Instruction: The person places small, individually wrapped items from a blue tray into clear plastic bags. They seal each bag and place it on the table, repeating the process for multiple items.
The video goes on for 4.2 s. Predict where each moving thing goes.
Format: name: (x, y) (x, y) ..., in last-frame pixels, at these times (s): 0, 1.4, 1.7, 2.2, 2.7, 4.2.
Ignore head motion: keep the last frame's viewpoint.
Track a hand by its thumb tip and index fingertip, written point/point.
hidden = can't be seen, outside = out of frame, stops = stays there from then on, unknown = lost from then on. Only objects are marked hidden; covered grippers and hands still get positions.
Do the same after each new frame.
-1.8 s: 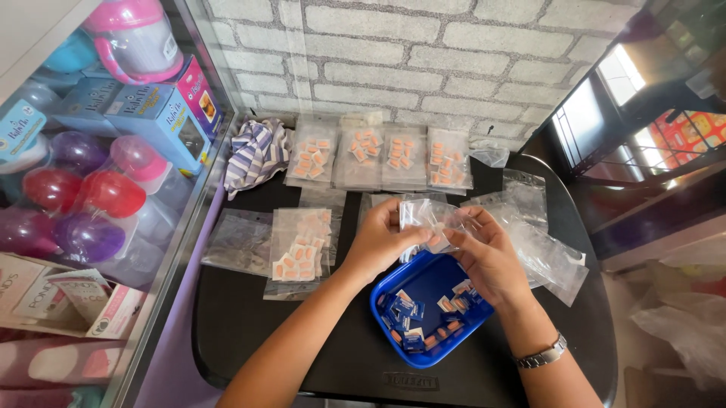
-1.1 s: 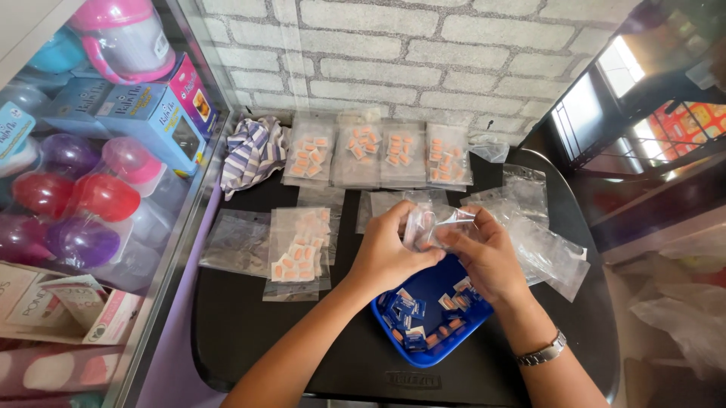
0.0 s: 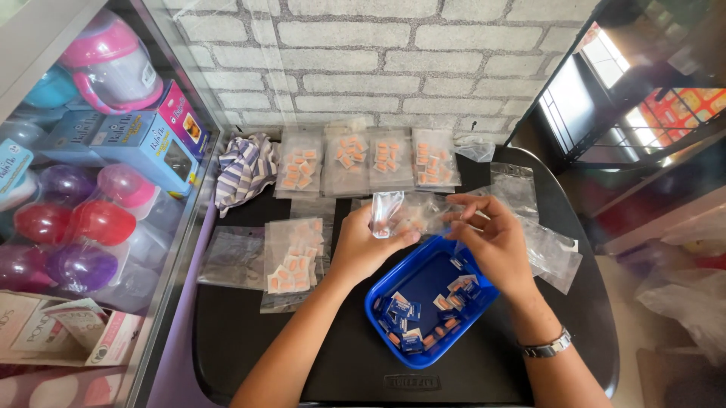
left hand: (416, 235)/(403, 213) (413, 234)/(408, 213) (412, 232)/(408, 214) (414, 234)/(409, 214) (395, 217)/(408, 217) (421, 246)/(418, 215)
right hand: (457, 227)/(464, 219) (459, 238)/(438, 229) (447, 236)/(438, 237) (448, 244)/(440, 239) (458, 223)/(455, 212) (475, 215)/(465, 199)

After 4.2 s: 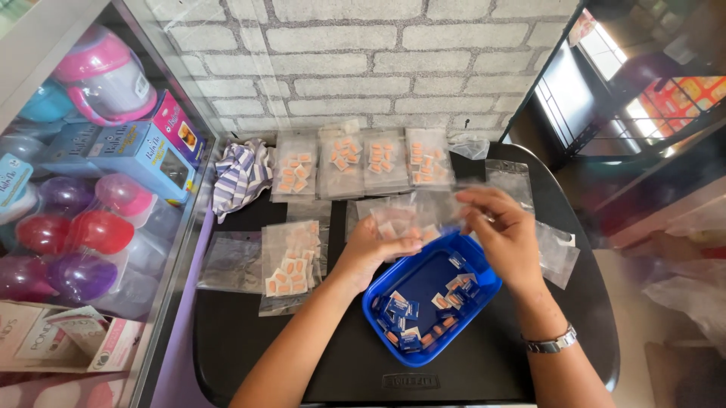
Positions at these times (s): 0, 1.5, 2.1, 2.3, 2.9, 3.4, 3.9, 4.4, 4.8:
clear plastic bag of wrapped items: (415, 216) (416, 218) (428, 222) (427, 233) (400, 266) (382, 262) (412, 269) (415, 252) (412, 255)
left hand: (418, 247)/(414, 216) (396, 212)/(400, 219) (388, 216)/(415, 218) (410, 250)/(422, 234) (405, 220)/(421, 235) (371, 217)/(386, 225) (403, 231)/(418, 233) (405, 218)/(419, 221) (403, 217)/(417, 221)
right hand: (469, 213)/(459, 198) (472, 212)/(465, 204) (484, 208)/(484, 193) (480, 213)/(480, 180) (443, 234)/(437, 213) (457, 225)/(454, 217) (450, 301)/(465, 290) (433, 290)/(438, 276) (423, 299)/(435, 287)

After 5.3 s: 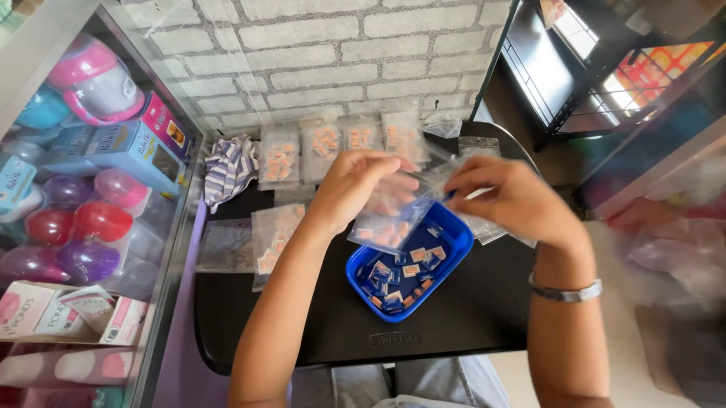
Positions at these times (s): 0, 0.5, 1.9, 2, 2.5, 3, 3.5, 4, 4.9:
clear plastic bag of wrapped items: (394, 211) (407, 180) (398, 174) (397, 176) (400, 174) (404, 168) (404, 154) (410, 163) (354, 149)
small orange and blue wrapped item: (447, 196) (435, 146) (416, 130) (413, 132) hidden hidden hidden hidden hidden
left hand: (394, 160)/(412, 167) (417, 143)/(434, 148) (403, 134)/(421, 130) (401, 134)/(419, 136) (413, 142)/(425, 138) (402, 144)/(414, 132) (403, 118)/(424, 126) (393, 128)/(436, 129) (341, 118)/(365, 119)
right hand: (455, 209)/(448, 194) (447, 148)/(446, 136) (416, 148)/(423, 122) (421, 147)/(419, 119) (425, 148)/(414, 129) (422, 155)/(414, 126) (426, 128)/(426, 110) (422, 128)/(419, 117) (434, 204)/(445, 197)

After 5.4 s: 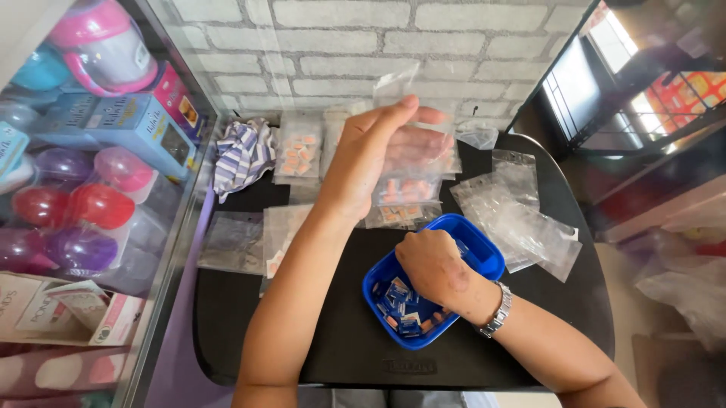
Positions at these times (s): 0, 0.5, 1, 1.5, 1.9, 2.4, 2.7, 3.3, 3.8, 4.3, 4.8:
clear plastic bag of wrapped items: (411, 156) (424, 177) (448, 194) (445, 198) (443, 182) (451, 159) (442, 157) (453, 155) (457, 172) (467, 192) (468, 185)
small orange and blue wrapped item: hidden (474, 187) (491, 143) hidden hidden hidden hidden hidden hidden hidden hidden
left hand: (409, 101)/(438, 120) (435, 111)/(464, 130) (465, 132)/(486, 158) (460, 121)/(487, 153) (425, 104)/(468, 124) (422, 116)/(436, 102) (412, 110)/(447, 95) (411, 91)/(463, 84) (427, 95)/(478, 84) (462, 126)/(503, 126) (446, 128)/(498, 113)
right hand: (417, 263)/(419, 266) (481, 206)/(477, 191) (514, 150)/(504, 141) (519, 158)/(493, 142) (489, 161)/(510, 96) (465, 166)/(459, 143) (461, 162)/(461, 138) (481, 174)/(475, 171) (511, 163)/(490, 146) (507, 153)/(513, 111) (532, 143)/(512, 133)

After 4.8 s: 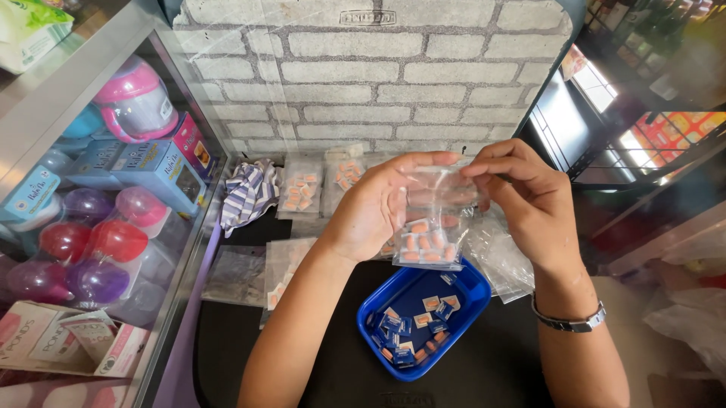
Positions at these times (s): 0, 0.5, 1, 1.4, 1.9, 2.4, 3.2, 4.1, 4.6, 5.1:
clear plastic bag of wrapped items: (432, 219) (431, 211) (435, 214) (454, 195) (452, 209) (440, 214) (283, 257) (271, 281) (281, 278) (281, 278)
left hand: (407, 170)/(451, 156) (426, 176)/(455, 166) (430, 171)/(462, 160) (444, 188)/(441, 143) (444, 198)/(453, 181) (439, 182)/(443, 181) (248, 239)/(252, 238) (255, 256)/(243, 253) (266, 247)/(250, 242) (411, 246)/(404, 244)
right hand: (487, 181)/(467, 173) (475, 185)/(488, 159) (460, 199)/(453, 188) (485, 181)/(486, 167) (503, 173)/(496, 170) (496, 181)/(488, 175) (457, 211)/(460, 149) (514, 215)/(533, 175) (494, 262)/(496, 232) (494, 245)/(498, 230)

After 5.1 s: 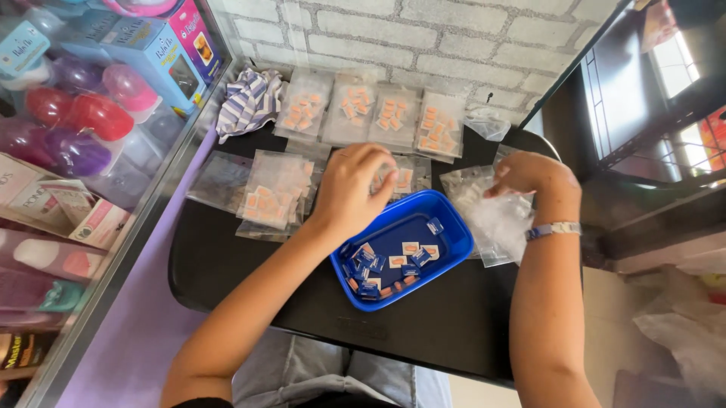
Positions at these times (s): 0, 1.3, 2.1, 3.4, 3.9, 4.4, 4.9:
empty clear plastic bag: (497, 202) (395, 120) (388, 116) (318, 120) (332, 125) (339, 117) (365, 150)
left hand: (395, 173)/(388, 170) (368, 163)/(370, 156) (369, 156)/(357, 165) (310, 124)/(321, 131) (316, 127)/(327, 131) (328, 133)/(271, 113) (390, 197)/(356, 115)
right hand: (488, 199)/(497, 185) (431, 96)/(425, 101) (407, 117)/(426, 114) (360, 178)/(362, 165) (364, 145)/(374, 114) (390, 128)/(391, 103) (376, 156)/(378, 153)

